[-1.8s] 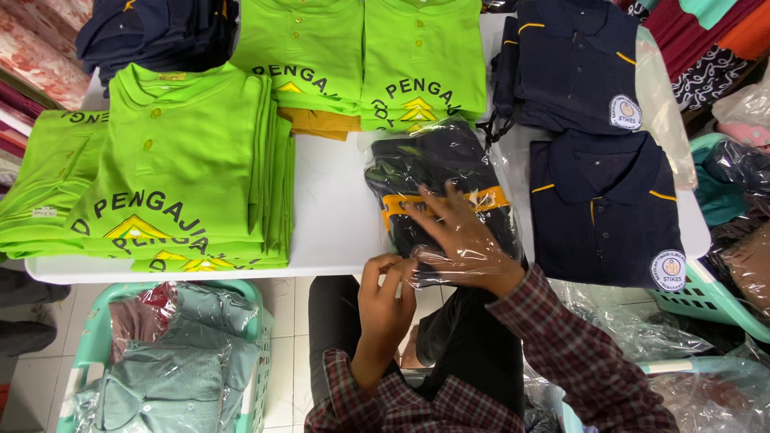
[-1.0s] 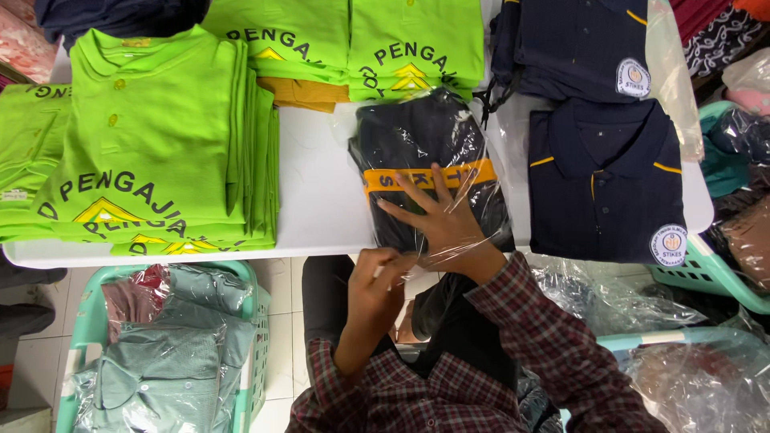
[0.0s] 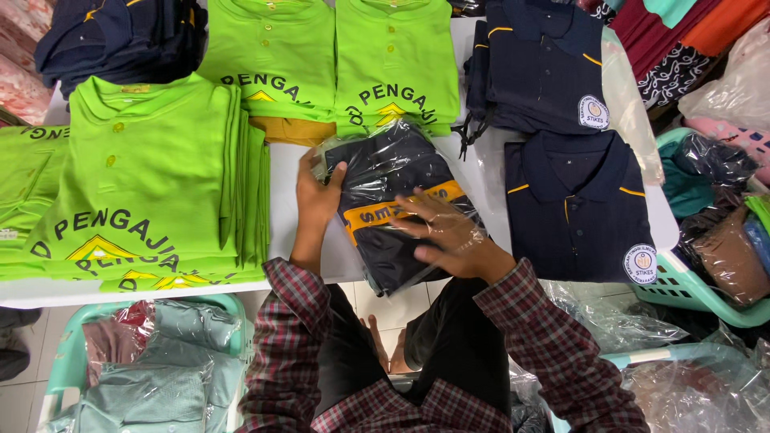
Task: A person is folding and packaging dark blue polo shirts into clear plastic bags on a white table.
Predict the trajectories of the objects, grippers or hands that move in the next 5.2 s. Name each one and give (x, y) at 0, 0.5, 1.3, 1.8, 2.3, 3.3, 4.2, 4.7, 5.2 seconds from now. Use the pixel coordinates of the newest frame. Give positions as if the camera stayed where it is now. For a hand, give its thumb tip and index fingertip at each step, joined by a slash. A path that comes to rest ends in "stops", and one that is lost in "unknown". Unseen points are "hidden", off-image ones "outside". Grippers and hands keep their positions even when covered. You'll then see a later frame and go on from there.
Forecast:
left hand: (344, 168)/(314, 155) (324, 229)/(321, 216) (376, 300)/(382, 279) (353, 269)/(352, 276) (352, 269)/(363, 273) (360, 194)/(319, 190) (358, 157)/(323, 139) (405, 215)/(382, 177) (523, 219)/(484, 188)
right hand: (413, 260)/(391, 233) (405, 301)/(389, 252) (478, 261)/(478, 259) (462, 255)/(463, 248) (469, 245)/(466, 253) (425, 159)/(456, 154) (448, 119)/(469, 119) (406, 215)/(413, 180) (622, 214)/(650, 208)

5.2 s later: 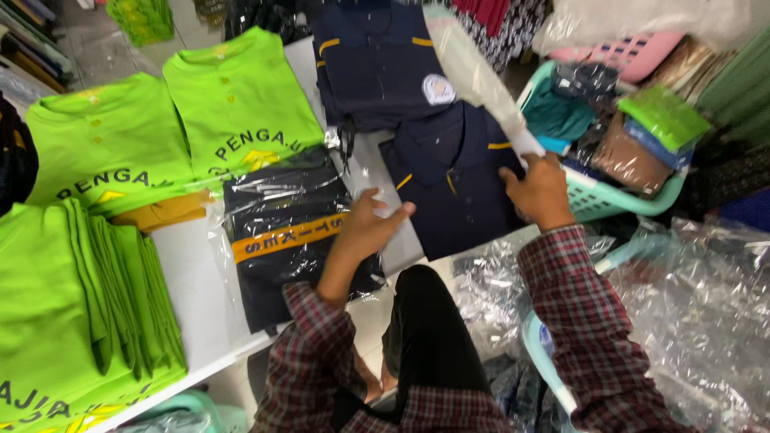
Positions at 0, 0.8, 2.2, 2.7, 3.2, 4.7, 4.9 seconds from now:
clear plastic bag: (295, 238) (295, 238) (297, 240) (288, 241) (284, 230) (294, 219) (300, 216)
navy polo shirt with round badge: (460, 180) (465, 185) (429, 189) (432, 254) (362, 321) (364, 309) (363, 310)
left hand: (410, 213)/(374, 196) (427, 192)/(411, 176) (340, 341)/(327, 279) (293, 298)/(290, 295) (295, 267)/(296, 263) (304, 287)/(267, 269) (308, 298)/(269, 267)
right hand: (500, 172)/(520, 158) (493, 176)/(485, 164) (431, 197)/(426, 163) (450, 280)/(424, 254) (383, 336)/(352, 295) (375, 315)/(363, 264) (374, 318)/(363, 268)

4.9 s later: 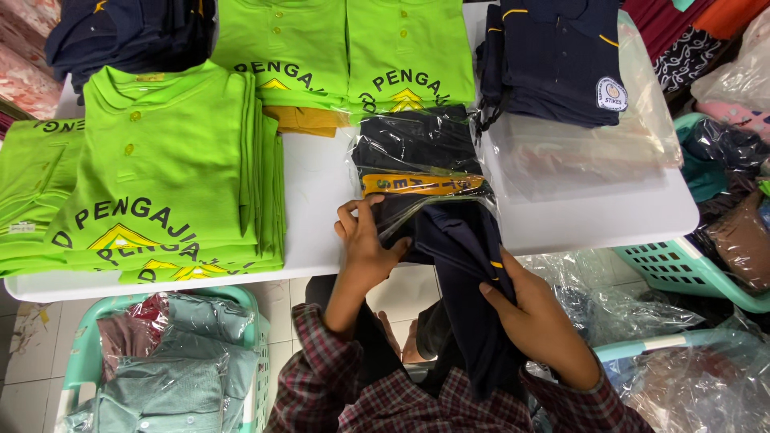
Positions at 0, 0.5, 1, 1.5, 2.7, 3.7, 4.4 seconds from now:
navy polo shirt with round badge: (469, 279) (483, 273) (491, 273) (468, 278) (453, 230) (462, 234) (441, 234)
left hand: (408, 248)/(383, 205) (425, 259)/(387, 213) (419, 237)/(392, 215) (395, 238)/(402, 234) (411, 232)/(418, 232) (413, 239)/(424, 231) (381, 264)/(384, 254)
right hand: (484, 291)/(485, 240) (498, 282)/(495, 237) (506, 279)/(503, 232) (472, 295)/(464, 238) (458, 225)/(479, 185) (387, 322)/(419, 243) (428, 318)/(408, 265)

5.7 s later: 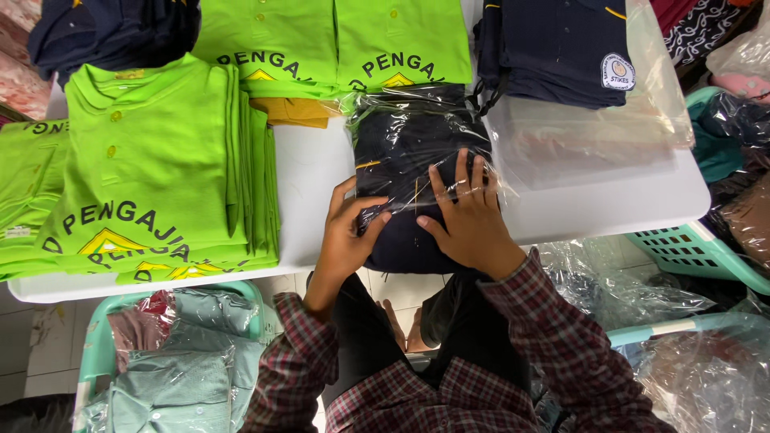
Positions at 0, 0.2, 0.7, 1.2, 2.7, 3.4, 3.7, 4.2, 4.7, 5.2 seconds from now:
clear plastic bag: (421, 154) (422, 151) (425, 160) (432, 168) (431, 163) (428, 186) (435, 174) (439, 169) (432, 169) (432, 173)
navy polo shirt with round badge: (421, 195) (421, 191) (430, 196) (435, 195) (437, 200) (434, 228) (440, 218) (445, 217) (440, 213) (444, 205)
left hand: (386, 221)/(384, 206) (385, 216)/(384, 203) (404, 232)/(407, 228) (388, 240)/(397, 239) (415, 233)/(369, 197) (398, 283)/(362, 234) (394, 262)/(374, 224) (400, 260)/(384, 221) (386, 233)/(382, 232) (382, 255)/(395, 254)
right hand: (419, 226)/(432, 173) (417, 225)/(432, 173) (411, 208)/(415, 163) (395, 266)/(389, 228) (472, 271)/(451, 234) (503, 265)/(508, 231) (506, 250)/(522, 208) (518, 238)/(532, 192) (468, 273)/(501, 243) (409, 253)/(402, 238)

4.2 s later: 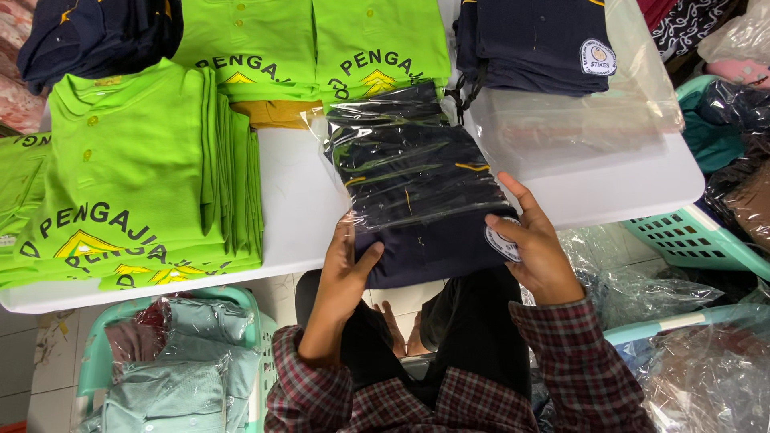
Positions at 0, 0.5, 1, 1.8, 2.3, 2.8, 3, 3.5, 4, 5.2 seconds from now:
clear plastic bag: (411, 159) (404, 159) (403, 162) (395, 165) (391, 180) (387, 174) (387, 174) (384, 178) (391, 177) (397, 179)
navy polo shirt with round badge: (421, 207) (415, 203) (418, 194) (405, 193) (397, 197) (389, 186) (386, 187) (386, 190) (393, 188) (397, 207)
left hand: (377, 253)/(360, 214) (358, 224)/(355, 223) (353, 245)/(366, 244) (366, 261)/(364, 256) (478, 251)/(482, 242) (450, 217)/(453, 191) (445, 223)/(454, 195) (430, 249)/(441, 210) (435, 239)/(446, 207) (412, 262)/(437, 238)
right hand: (495, 224)/(507, 177) (449, 264)/(482, 232) (388, 246)/(382, 232) (374, 256)/(357, 252) (492, 236)/(506, 199) (497, 228)/(489, 227) (490, 236)/(486, 230) (440, 152)/(445, 149) (454, 165)/(463, 153) (450, 154)/(452, 153)

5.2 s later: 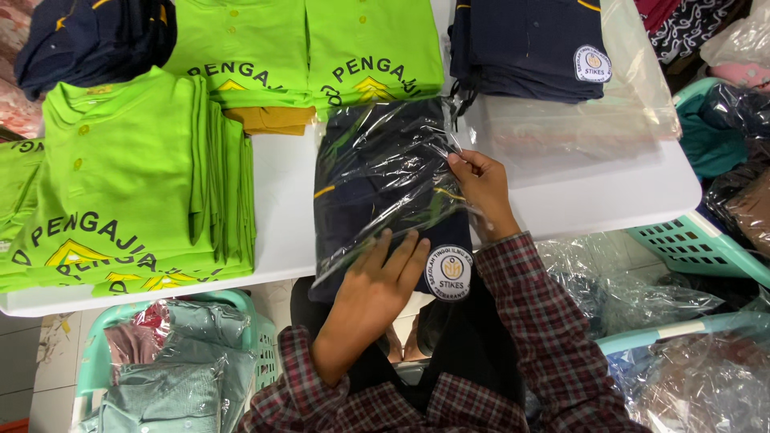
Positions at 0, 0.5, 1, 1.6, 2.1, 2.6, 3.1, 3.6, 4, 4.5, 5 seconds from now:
clear plastic bag: (392, 186) (383, 189) (391, 194) (420, 187) (380, 178) (354, 162) (256, 114) (256, 114) (256, 114) (256, 114) (350, 157)
folded dark garment with yellow STIKES stripe: hidden hidden hidden hidden (375, 184) (364, 176) (289, 163) (289, 163) (289, 163) (289, 163) (362, 168)
navy polo shirt with round badge: (392, 214) (410, 215) (433, 219) (460, 219) (491, 213) (608, 165) (436, 127) (412, 205) (397, 186) (405, 172) (543, 134)
left hand: (406, 271)/(431, 247) (448, 249)/(452, 213) (399, 194)/(384, 164) (388, 149)/(365, 147) (340, 149)/(321, 151) (339, 145)/(294, 135) (310, 142)/(361, 116) (346, 182)/(362, 186) (352, 148)/(348, 149) (307, 143)/(393, 125) (465, 243)/(433, 197)
right hand: (447, 160)/(449, 159) (516, 263)/(455, 260) (465, 249)/(479, 232) (507, 235)/(514, 214) (536, 205)/(538, 183) (664, 153)/(669, 121) (503, 147)/(515, 117) (499, 157)/(454, 167) (445, 176)/(455, 136) (373, 188)/(416, 110) (529, 133)/(545, 86)

